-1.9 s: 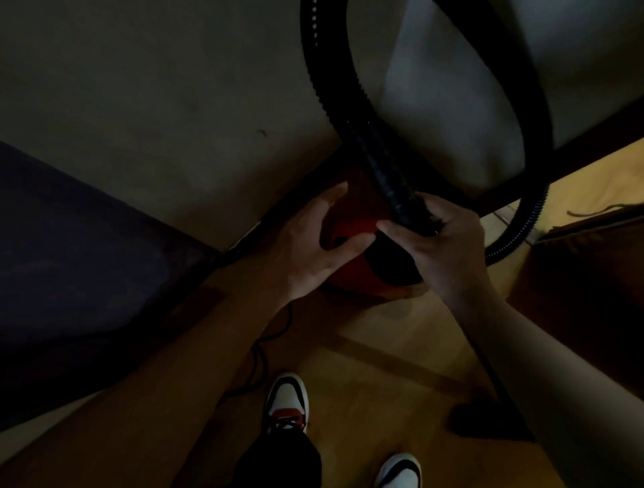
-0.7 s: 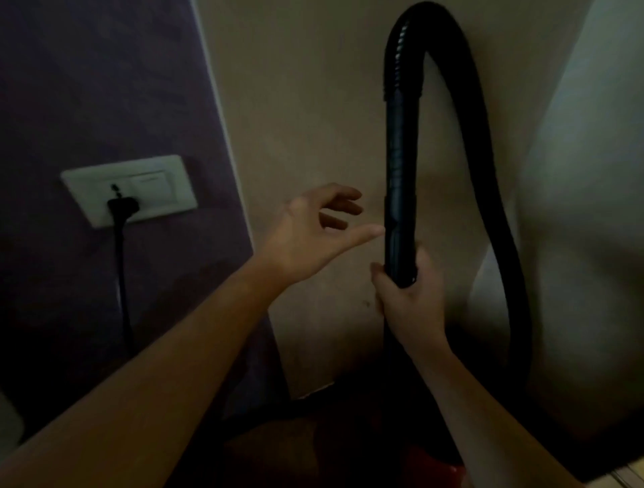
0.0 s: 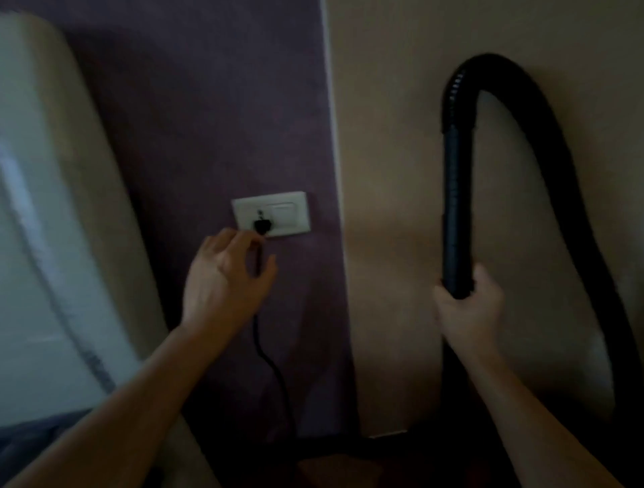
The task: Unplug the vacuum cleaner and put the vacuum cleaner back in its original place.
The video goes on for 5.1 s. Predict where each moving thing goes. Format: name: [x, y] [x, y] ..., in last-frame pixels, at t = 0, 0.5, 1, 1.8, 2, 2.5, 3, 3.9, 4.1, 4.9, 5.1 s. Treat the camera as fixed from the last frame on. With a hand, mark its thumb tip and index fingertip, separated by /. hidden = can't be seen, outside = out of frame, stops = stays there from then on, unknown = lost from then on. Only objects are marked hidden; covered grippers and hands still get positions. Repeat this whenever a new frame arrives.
black vacuum wand with hose: [458, 287] [447, 284] [449, 288] outside outside outside outside hidden hidden hidden hidden
black power cord with plug: [262, 226] [263, 226] [261, 229] [470, 389] [496, 441] [533, 472] [548, 466] outside hidden hidden hidden
left hand: [269, 256]/[258, 245] [276, 224]/[255, 224] [266, 223]/[261, 251] [479, 394]/[471, 392] [513, 466]/[494, 449] outside/[518, 471] outside/[547, 487] unknown
right hand: [431, 288]/[446, 282] [422, 285]/[434, 281] [425, 289]/[436, 279] [630, 329]/outside outside outside outside unknown

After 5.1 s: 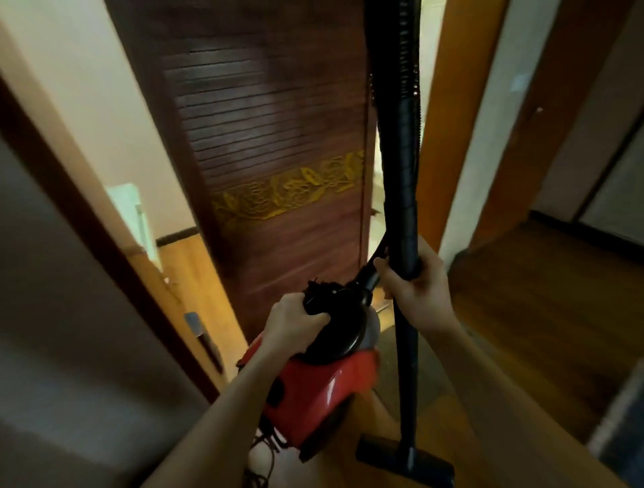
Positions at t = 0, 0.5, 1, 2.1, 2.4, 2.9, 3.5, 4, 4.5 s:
red and black vacuum cleaner: [317, 370] [496, 317] [562, 279] outside outside outside outside outside outside
black vacuum wand with hose: [404, 268] [611, 244] outside outside outside outside outside outside outside
black power cord with plug: [315, 298] [492, 255] [567, 226] outside outside outside outside outside outside
left hand: [322, 316]/[320, 317] [503, 272]/[497, 271] [573, 241]/[568, 240] outside outside outside outside outside outside
right hand: [379, 260]/[392, 261] [579, 235]/[591, 232] outside outside outside outside outside outside outside

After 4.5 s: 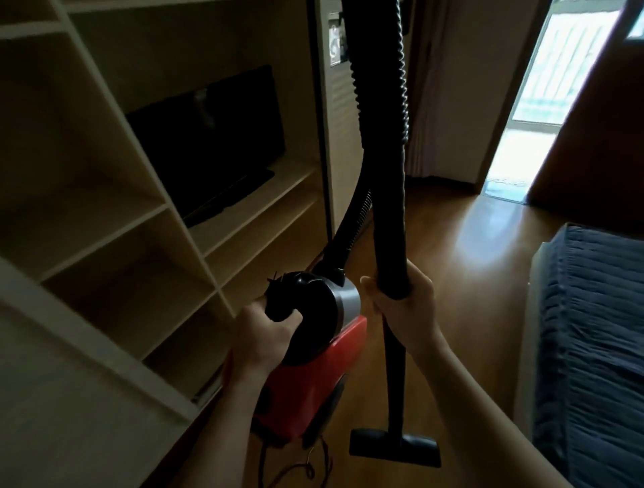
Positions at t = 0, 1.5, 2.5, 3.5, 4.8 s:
red and black vacuum cleaner: [305, 362] [416, 151] [447, 108] [482, 93] [447, 156]
black vacuum wand with hose: [392, 286] [467, 120] [490, 82] [521, 72] [466, 112]
black power cord with plug: [279, 298] [412, 129] [446, 94] [475, 82] [442, 147]
left hand: [297, 312]/[294, 323] [419, 138]/[417, 135] [450, 102]/[449, 98] [479, 89]/[481, 83] [446, 150]/[445, 149]
right hand: [366, 282]/[376, 281] [455, 119]/[459, 118] [481, 76]/[484, 82] [512, 73]/[517, 73] [461, 112]/[464, 113]

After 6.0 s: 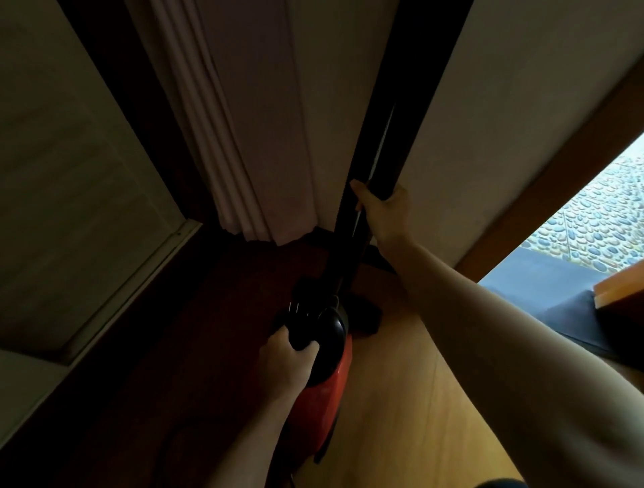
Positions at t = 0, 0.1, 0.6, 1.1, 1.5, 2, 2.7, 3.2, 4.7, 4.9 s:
red and black vacuum cleaner: [314, 382] [313, 382] [317, 372] [319, 371] [318, 374] [312, 363] [303, 359] stops
black vacuum wand with hose: [381, 186] [379, 191] [383, 198] [372, 215] [365, 224] [365, 222] [297, 305] stops
black power cord with plug: [299, 325] [299, 323] [308, 313] [305, 313] [303, 318] [301, 307] [291, 311] [236, 370] [275, 430] [261, 430]
left hand: [311, 341]/[305, 336] [311, 340]/[306, 336] [317, 330]/[316, 330] [323, 313]/[315, 316] [321, 318]/[314, 313] [317, 309]/[312, 300] [299, 309]/[290, 304] [230, 394]/[235, 361] [255, 440]/[287, 405] [249, 423]/[279, 390]
right hand: [354, 184]/[360, 197] [353, 187]/[359, 202] [357, 190]/[364, 204] [352, 205]/[356, 217] [346, 207]/[353, 224] [342, 210]/[351, 227] [337, 259]/[360, 243] [314, 354]/[347, 327] [266, 438]/[288, 428] [246, 442]/[263, 432]

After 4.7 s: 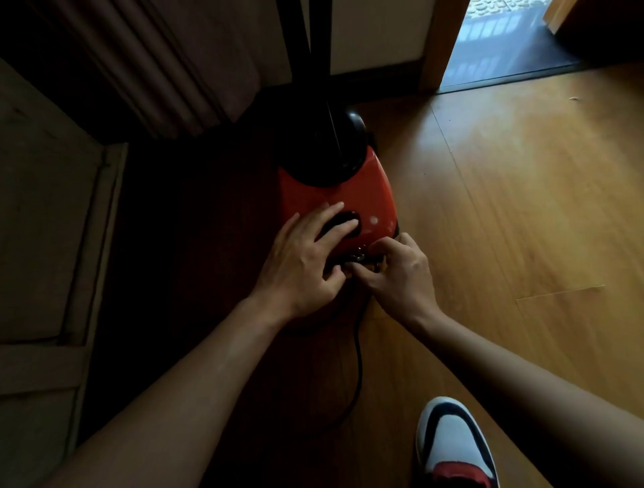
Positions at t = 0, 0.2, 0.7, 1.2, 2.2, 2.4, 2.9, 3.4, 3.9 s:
black power cord with plug: [352, 259] [340, 264] [374, 374] [391, 345] [403, 375] [422, 347] [448, 331] [454, 334] [468, 327]
left hand: [342, 268]/[353, 217] [327, 257]/[338, 208] [314, 254]/[323, 209] [319, 254]/[324, 204] [311, 257]/[319, 202] [316, 255]/[319, 204] [320, 255]/[324, 202] [291, 250]/[323, 201] [306, 255]/[321, 204]
right hand: [351, 264]/[364, 247] [336, 272]/[344, 261] [359, 410]/[347, 370] [382, 285]/[400, 278] [331, 292]/[331, 298] [373, 281]/[378, 296] [396, 238]/[393, 263] [301, 286]/[290, 308] [368, 288]/[365, 290]

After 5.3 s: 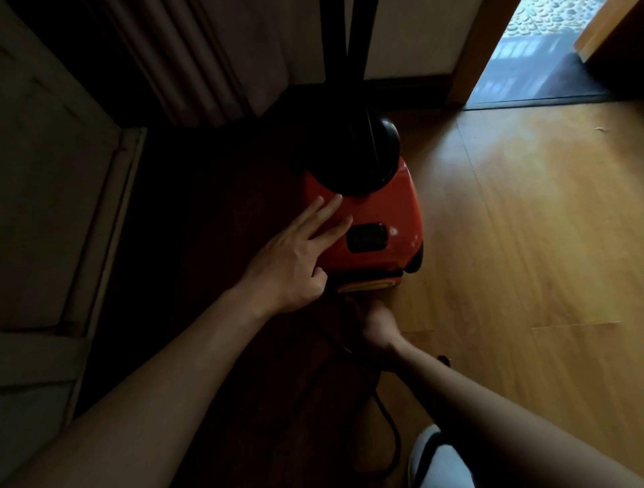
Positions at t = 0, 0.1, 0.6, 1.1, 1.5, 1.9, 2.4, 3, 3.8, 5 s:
black power cord with plug: [443, 362] [415, 384] [442, 351] [389, 358] [310, 365] [369, 357] [460, 374] [397, 341] [449, 377] [471, 304]
left hand: [320, 269]/[348, 212] [322, 269]/[348, 213] [332, 273]/[351, 213] [341, 270]/[352, 210] [334, 270]/[352, 211] [322, 268]/[348, 212] [325, 269]/[349, 212] [330, 273]/[351, 210] [335, 268]/[349, 213] [329, 271]/[349, 213]
right hand: [356, 315]/[357, 309] [384, 306]/[383, 312] [419, 268]/[409, 290] [361, 291]/[342, 285] [317, 289]/[306, 316] [364, 310]/[363, 306] [423, 264]/[412, 289] [316, 292]/[305, 304] [415, 272]/[413, 290] [330, 294]/[323, 314]

